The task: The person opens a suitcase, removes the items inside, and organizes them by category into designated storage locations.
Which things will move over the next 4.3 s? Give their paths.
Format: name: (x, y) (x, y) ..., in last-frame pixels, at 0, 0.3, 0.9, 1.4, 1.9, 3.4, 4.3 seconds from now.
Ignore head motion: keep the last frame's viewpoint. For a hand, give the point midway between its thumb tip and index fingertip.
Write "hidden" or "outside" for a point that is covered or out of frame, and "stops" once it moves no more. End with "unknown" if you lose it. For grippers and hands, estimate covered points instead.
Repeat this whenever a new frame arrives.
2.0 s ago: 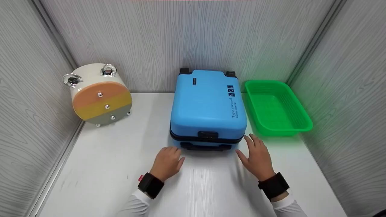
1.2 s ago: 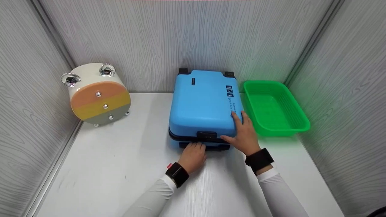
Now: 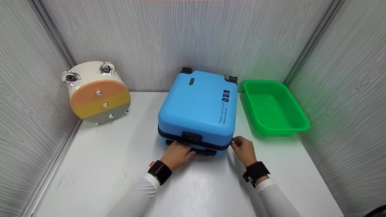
left hand: (188, 150) (187, 149) (188, 148) (188, 148) (196, 148) (169, 142) (155, 136)
right hand: (228, 139) (228, 138) (228, 149) (209, 151) (206, 146) unknown

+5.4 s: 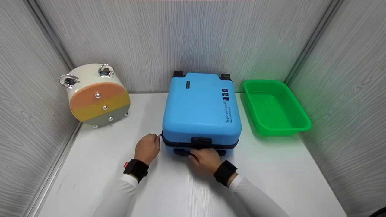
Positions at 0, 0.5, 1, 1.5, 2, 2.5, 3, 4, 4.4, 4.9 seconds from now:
blue hard-shell suitcase: (201, 113) (206, 118) (208, 120) (208, 120) (208, 120) (208, 123) (207, 127) (207, 126) (207, 126) (206, 122)
left hand: (156, 137) (163, 137) (166, 134) (168, 134) (168, 135) (164, 138) (151, 131) (147, 122) (153, 119) (158, 129)
right hand: (189, 153) (209, 159) (223, 157) (235, 149) (223, 152) (233, 152) (240, 147) (252, 132) (225, 140) (230, 130)

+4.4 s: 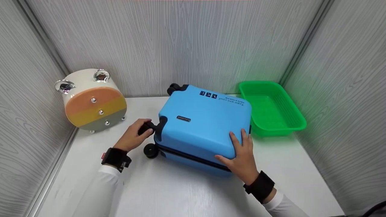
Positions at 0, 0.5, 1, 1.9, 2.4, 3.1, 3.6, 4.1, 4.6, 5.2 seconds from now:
blue hard-shell suitcase: (203, 128) (202, 124) (201, 122) (201, 121) (201, 120) (196, 117) stops
left hand: (150, 123) (155, 132) (174, 145) (149, 100) (150, 106) (153, 125) (166, 131) (176, 118) stops
right hand: (221, 141) (227, 132) (236, 117) (192, 140) (190, 135) (217, 127) (231, 120) (226, 149) (214, 147) (190, 153)

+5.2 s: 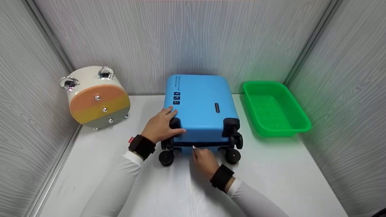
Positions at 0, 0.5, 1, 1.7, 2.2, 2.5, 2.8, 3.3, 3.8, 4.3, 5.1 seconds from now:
left hand: (179, 118) (179, 118) (188, 146) (181, 149) (168, 151) (157, 144) (157, 136) (158, 131) (156, 117) (168, 109) (169, 111)
right hand: (192, 152) (185, 149) (213, 118) (227, 117) (228, 118) (227, 118) (227, 118) (227, 118) (231, 113) (227, 113) (224, 109)

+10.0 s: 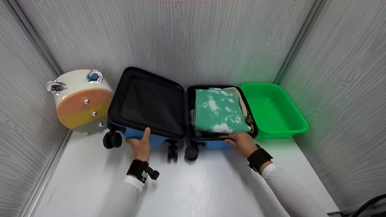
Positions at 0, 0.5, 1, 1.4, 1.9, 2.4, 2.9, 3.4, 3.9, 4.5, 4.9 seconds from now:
green plastic basket: (274, 110) (274, 110) (274, 110) (274, 110) (274, 110) (273, 111) (273, 112) (275, 118) (277, 120) (277, 118) (276, 110)
left hand: (134, 126) (142, 132) (142, 135) (147, 135) (168, 125) (172, 127) stops
right hand: (223, 138) (223, 136) (223, 136) (223, 133) (232, 120) (253, 118) (254, 124) (255, 131) (254, 129) (258, 126) (262, 122)

